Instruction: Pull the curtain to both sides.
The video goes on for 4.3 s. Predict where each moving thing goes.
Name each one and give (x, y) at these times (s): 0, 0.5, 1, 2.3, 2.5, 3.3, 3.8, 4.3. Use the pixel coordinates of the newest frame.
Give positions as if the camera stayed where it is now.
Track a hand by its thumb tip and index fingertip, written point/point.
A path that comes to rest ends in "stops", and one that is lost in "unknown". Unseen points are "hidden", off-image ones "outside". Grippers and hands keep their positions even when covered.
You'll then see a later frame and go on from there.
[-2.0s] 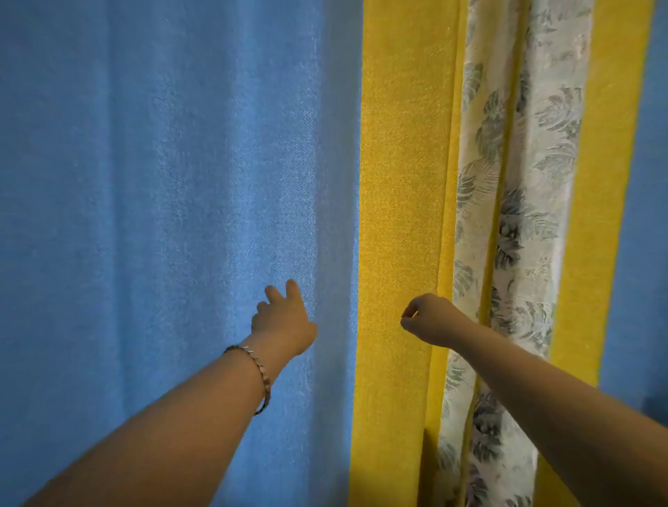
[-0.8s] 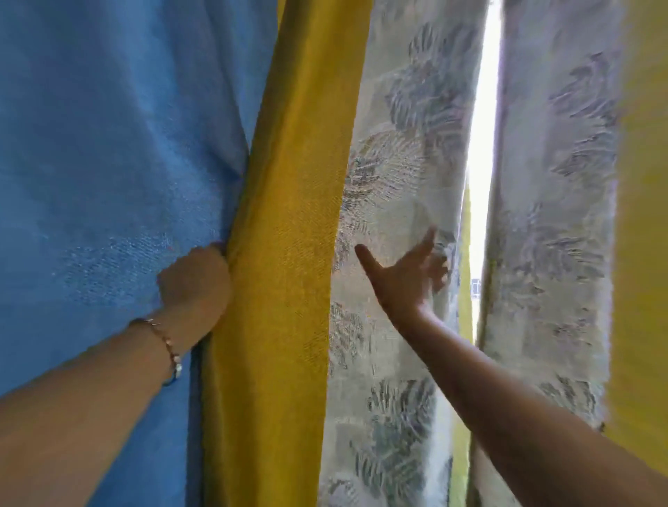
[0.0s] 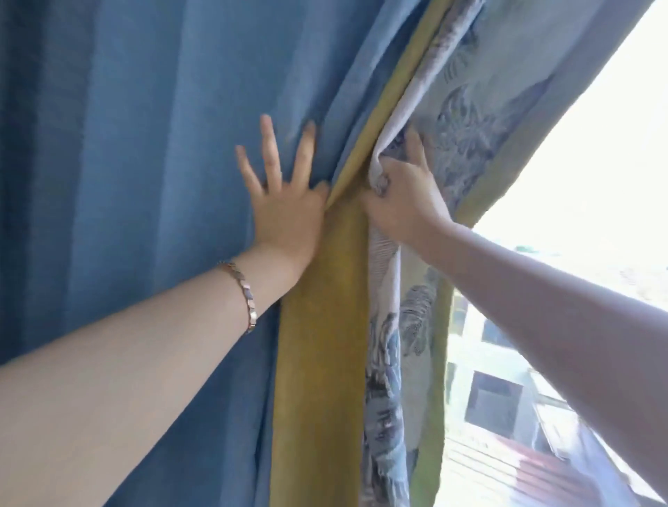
blue, yellow and leaf-print curtain: (313, 251) (155, 192) (95, 165) (95, 214) (102, 219) (101, 202) (61, 169) (34, 157)
left hand: (320, 189)/(313, 200) (147, 180)/(152, 181) (61, 169)/(61, 175) (64, 252)/(49, 232) (53, 254)/(55, 245) (49, 178)/(32, 190) (21, 154)/(16, 168) outside
right hand: (369, 193)/(372, 198) (178, 189)/(181, 188) (98, 174)/(106, 174) (155, 257)/(145, 251) (140, 259)/(140, 259) (66, 199)/(119, 172) (43, 179)/(76, 150) (9, 158)/(32, 131)

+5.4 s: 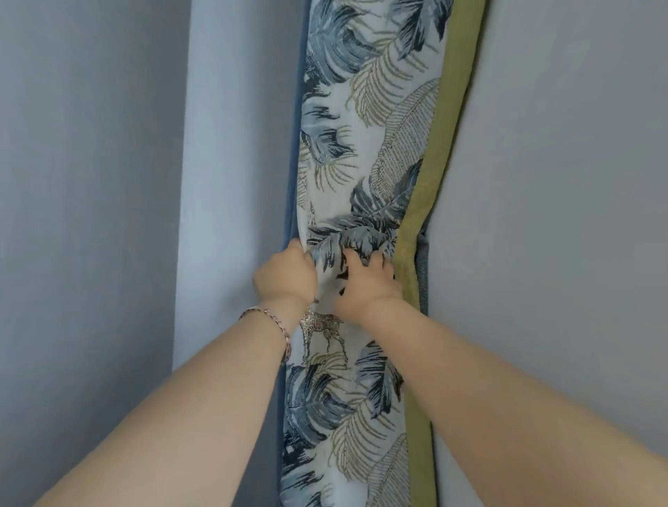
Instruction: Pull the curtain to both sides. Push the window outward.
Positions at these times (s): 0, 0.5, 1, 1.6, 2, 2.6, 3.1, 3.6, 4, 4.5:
blue, yellow and leaf-print curtain: (360, 240) (430, 251) (481, 304) (481, 304) hidden hidden hidden hidden hidden hidden
left hand: (304, 245)/(297, 254) (359, 247)/(327, 303) outside unknown
right hand: (331, 296)/(345, 249) (420, 370)/(422, 303) outside unknown

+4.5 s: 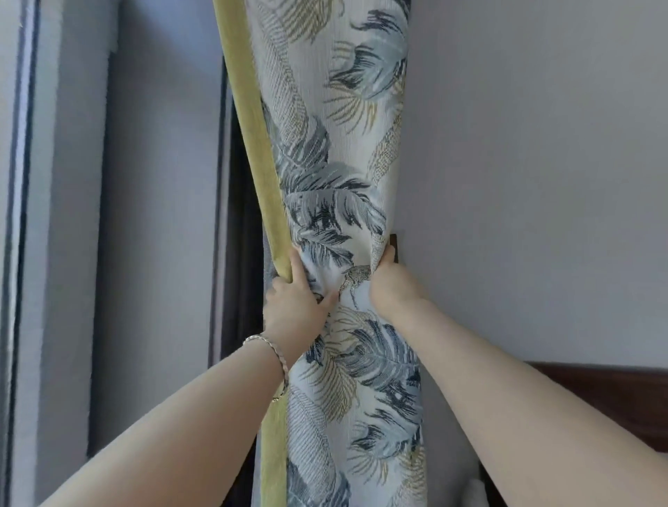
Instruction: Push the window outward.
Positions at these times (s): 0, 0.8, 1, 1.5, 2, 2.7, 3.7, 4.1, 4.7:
blue, yellow and leaf-print curtain: (334, 251) (348, 252) (342, 256) (332, 251) (320, 254) (319, 238) (335, 249) (350, 256) (352, 279)
left hand: (336, 286)/(288, 242) (343, 285)/(322, 263) (338, 296)/(315, 273) (315, 271)/(293, 242) (319, 228)/(322, 197) (329, 224)/(322, 195) (326, 268)/(327, 242) (330, 273)/(333, 250) (316, 351)/(308, 367)
right hand: (386, 277)/(393, 237) (371, 271)/(367, 261) (364, 280)/(359, 270) (345, 292)/(348, 281) (341, 228)/(352, 233) (337, 214)/(339, 219) (333, 250)/(343, 247) (353, 253)/(363, 262) (361, 341)/(379, 346)

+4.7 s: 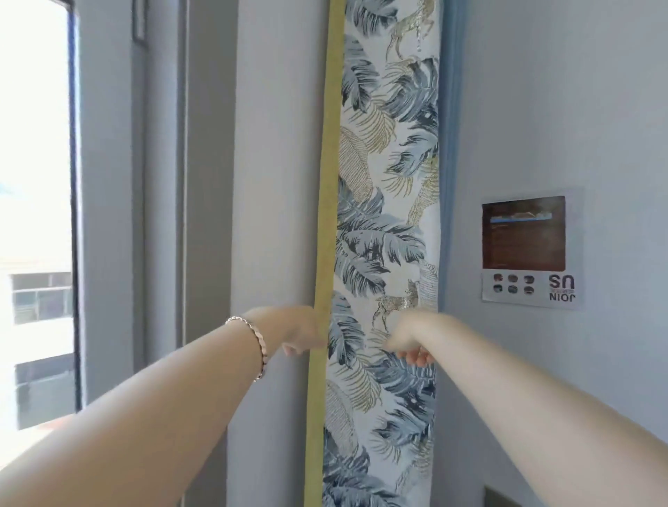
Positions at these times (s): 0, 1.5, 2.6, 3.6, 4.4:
white-framed window sash: (52, 230) outside outside (94, 346) (64, 371)
right hand: (390, 343)/(407, 357) outside unknown

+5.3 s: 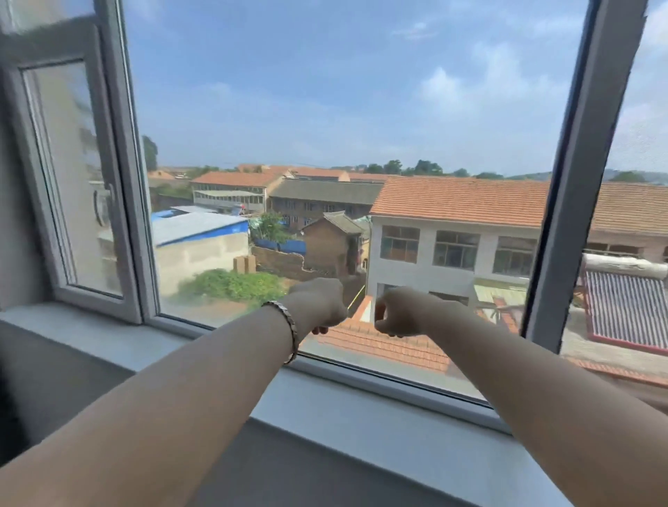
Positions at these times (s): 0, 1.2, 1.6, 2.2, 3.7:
white-framed window sash: (75, 183) (75, 183) (59, 173) (50, 177) outside
left hand: (336, 306)/(331, 322) (97, 208)/(89, 202) (107, 186)/(103, 199) (98, 186)/(96, 194) outside
right hand: (378, 325)/(379, 327) (128, 222)/(132, 226) (122, 214)/(127, 219) (130, 224)/(134, 229) outside

